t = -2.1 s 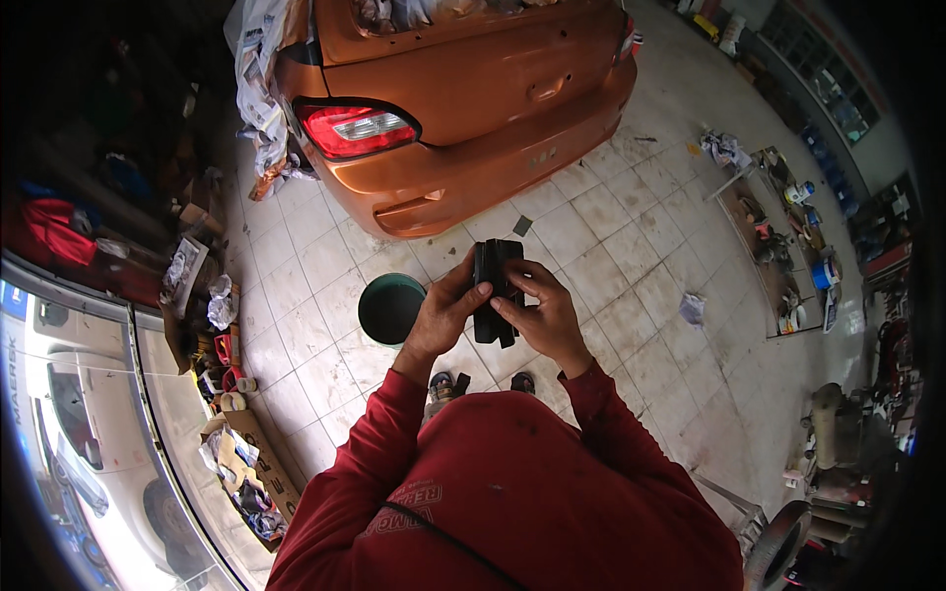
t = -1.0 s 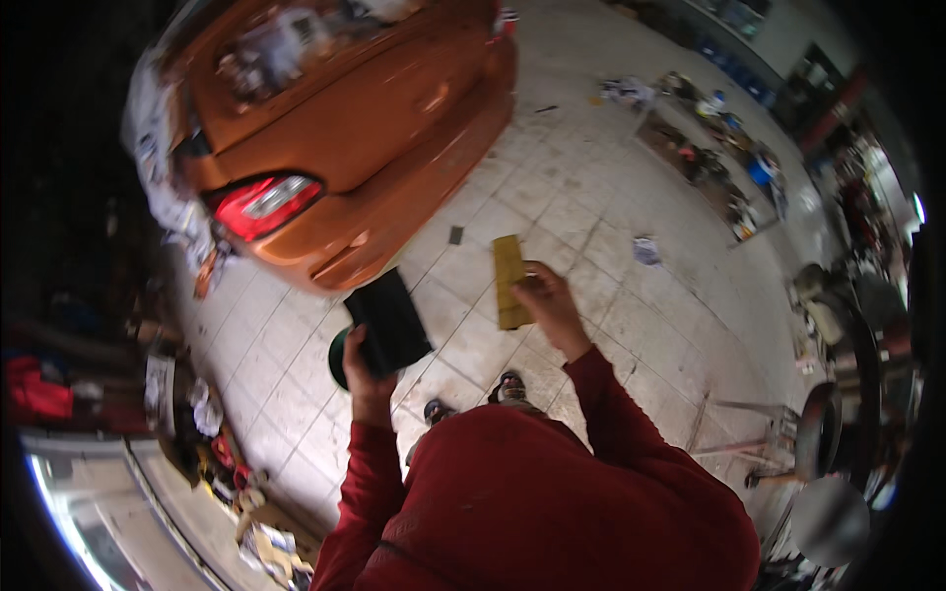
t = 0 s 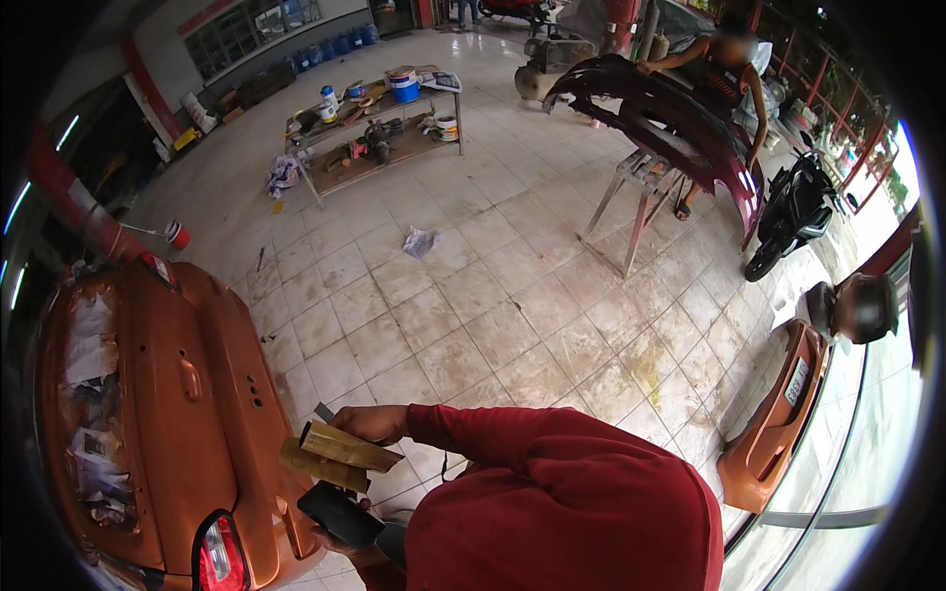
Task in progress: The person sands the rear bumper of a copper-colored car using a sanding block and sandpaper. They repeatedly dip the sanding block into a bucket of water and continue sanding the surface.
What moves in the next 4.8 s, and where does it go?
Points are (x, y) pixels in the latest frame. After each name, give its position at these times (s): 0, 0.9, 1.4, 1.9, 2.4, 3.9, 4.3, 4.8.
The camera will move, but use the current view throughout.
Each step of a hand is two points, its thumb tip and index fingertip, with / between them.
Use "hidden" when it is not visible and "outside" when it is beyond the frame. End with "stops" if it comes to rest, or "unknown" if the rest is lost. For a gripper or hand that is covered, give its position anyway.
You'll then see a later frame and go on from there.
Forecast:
black sanding block: (340, 516) (352, 510) (346, 486) (364, 489) (361, 498) (364, 546) (369, 537) (356, 545)
yellow-backed sandpaper sheet: (352, 446) (386, 407) (361, 430) (357, 424) (359, 436) (350, 488) (350, 481) (343, 476)
yellow-backed sandpaper sheet: (322, 465) (334, 460) (314, 436) (329, 444) hidden hidden hidden hidden
left hand: (309, 532)/(316, 485) (328, 531)/(327, 484) (323, 514)/(331, 455) (345, 494)/(358, 468) (348, 504)/(357, 477) (359, 558)/(354, 526) (358, 550)/(354, 519) (344, 562)/(336, 523)
right hand: (330, 448)/(320, 453) (371, 402)/(352, 412) (365, 438)/(347, 437) (354, 376)/(320, 418) (353, 407)/(352, 431) (339, 447)/(338, 468) (332, 439)/(333, 466) (340, 425)/(341, 448)

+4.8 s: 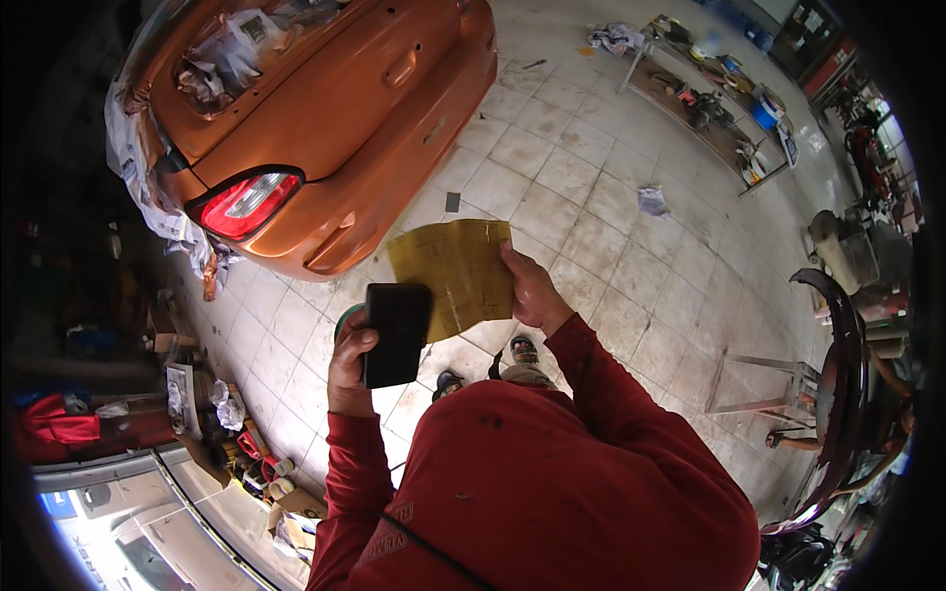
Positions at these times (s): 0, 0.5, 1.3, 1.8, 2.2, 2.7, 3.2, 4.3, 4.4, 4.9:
black sanding block: (396, 334) (424, 317) (401, 328) (390, 294) (368, 302) (324, 252) (311, 238) (417, 342) (401, 333) (287, 259)
yellow-backed sandpaper sheet: (457, 275) (467, 274) (453, 287) (411, 295) (381, 295) hidden hidden hidden hidden hidden
left hand: (371, 336)/(402, 298) (392, 314)/(429, 284) (394, 317)/(415, 301) (385, 287)/(372, 266) (357, 299)/(354, 274) (315, 269)/(333, 245) (299, 241)/(293, 235) (408, 347)/(406, 350) (412, 355)/(402, 354) (289, 254)/(285, 268)
right hand: (503, 239)/(472, 251) (510, 235)/(451, 259) (468, 278)/(458, 279) (407, 307)/(414, 305) (381, 317)/(388, 308) (346, 292)/(323, 255) (334, 258)/(301, 205) (183, 93)/(168, 88) (182, 107)/(168, 101) (189, 152)/(180, 156)

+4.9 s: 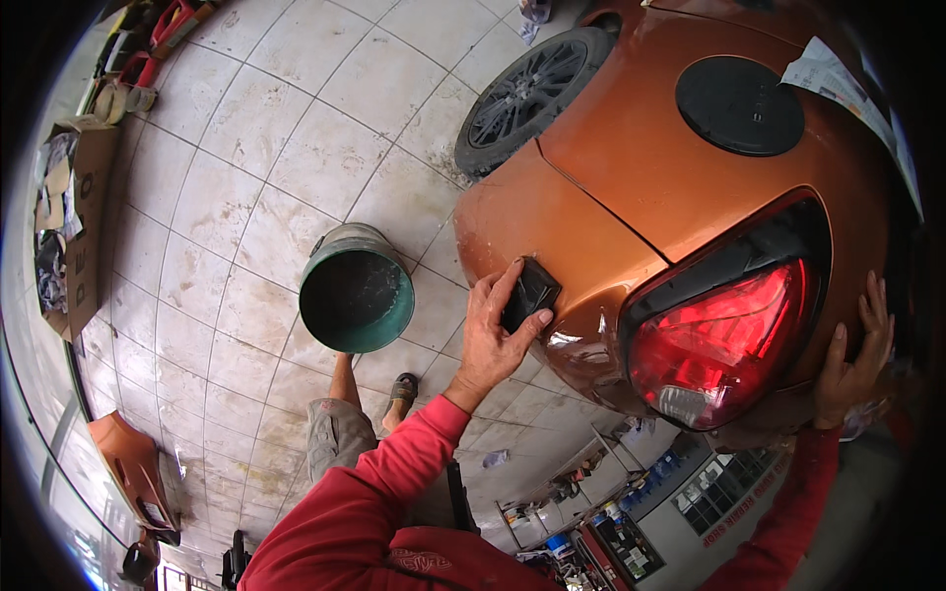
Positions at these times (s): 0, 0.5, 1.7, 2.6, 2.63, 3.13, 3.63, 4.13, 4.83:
black sanding block: (529, 295) (544, 288) (543, 208) (483, 235) (498, 243) (534, 301) (527, 299) (480, 241) (567, 244)
left hand: (539, 316)/(511, 263) (557, 287)/(529, 240) (553, 208)/(526, 173) (503, 234)/(476, 215) (506, 236)/(478, 218) (552, 313)/(517, 273) (544, 309)/(506, 274) (491, 238)/(469, 215) (581, 270)/(569, 211)
right hand: (849, 328)/(865, 292) (847, 314)/(858, 276) (845, 298)/(857, 267) (857, 293)/(864, 263) (855, 290)/(863, 261) (861, 303)/(869, 271) (863, 305)/(871, 273) (865, 295)/(872, 263) (848, 292)/(859, 259)

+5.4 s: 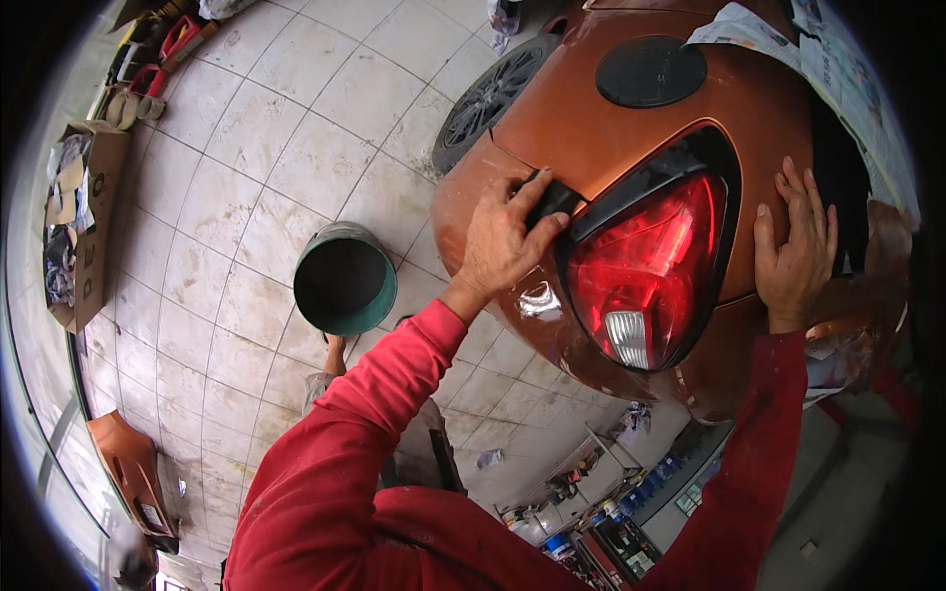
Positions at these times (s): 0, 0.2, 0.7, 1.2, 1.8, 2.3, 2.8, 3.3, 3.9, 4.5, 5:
black sanding block: (550, 204) (553, 208) (467, 165) (529, 195) (496, 184) (454, 183) (460, 238) (487, 279) (445, 262) (480, 208) (446, 219)
left hand: (553, 222)/(534, 178) (565, 227)/(547, 183) (473, 151)/(451, 135) (542, 211)/(521, 170) (508, 189)/(490, 159) (468, 182)/(447, 164) (465, 238)/(442, 219) (506, 291)/(476, 258) (443, 242)/(427, 238) (493, 228)/(482, 188) (458, 230)/(453, 200)
right hand: (771, 206)/(780, 177) (767, 205)/(776, 177) (774, 188)/(778, 158) (778, 211)/(784, 183) (787, 215)/(792, 183) (789, 198)/(789, 165) (806, 216)/(807, 181) (823, 229)/(826, 195) (819, 209)/(820, 177) (824, 228)/(824, 191) (811, 222)/(812, 185)

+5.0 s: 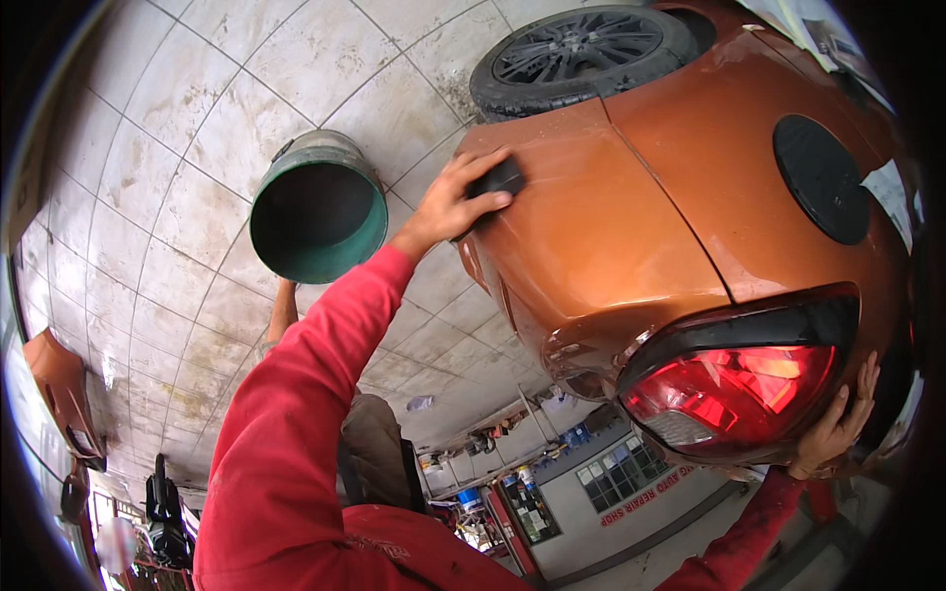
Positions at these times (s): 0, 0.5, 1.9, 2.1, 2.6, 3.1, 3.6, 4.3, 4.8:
black sanding block: (494, 183) (492, 185) (571, 222) (466, 181) (471, 186) (522, 251) (542, 291) (596, 252) (629, 219)
left hand: (508, 205)/(510, 160) (508, 198)/(503, 152) (588, 247)/(572, 188) (481, 165)/(461, 152) (481, 183)/(451, 168) (540, 264)/(502, 217) (554, 300)/(527, 248) (605, 279)/(608, 210) (660, 242)/(657, 175)
right hand: (849, 388)/(865, 360) (848, 384)/(864, 356) (845, 386)/(861, 361) (852, 379)/(867, 352) (859, 380)/(873, 354) (857, 377)/(870, 353) (856, 359)/(872, 338) (857, 331)/(873, 319) (842, 346)/(860, 332)

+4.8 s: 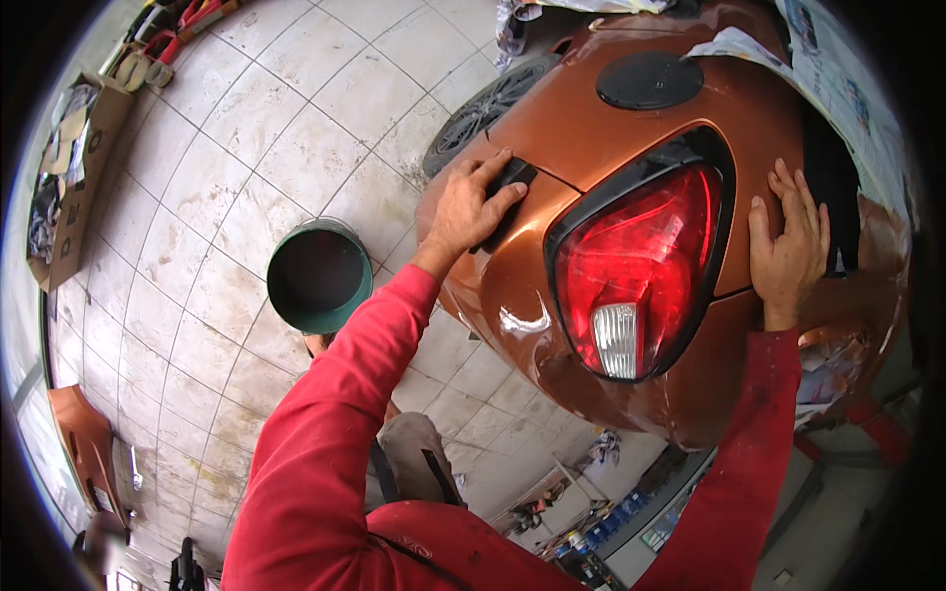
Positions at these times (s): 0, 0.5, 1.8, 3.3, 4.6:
black sanding block: (506, 195) (533, 199) (516, 215) (432, 234) (453, 198)
left hand: (532, 200)/(517, 160) (540, 206)/(522, 169) (529, 229)/(509, 185) (438, 234)/(425, 215) (458, 206)/(439, 178)
right hand: (762, 202)/(772, 177) (766, 212)/(775, 186) (776, 218)/(780, 190) (804, 224)/(803, 194) (802, 216)/(801, 183)

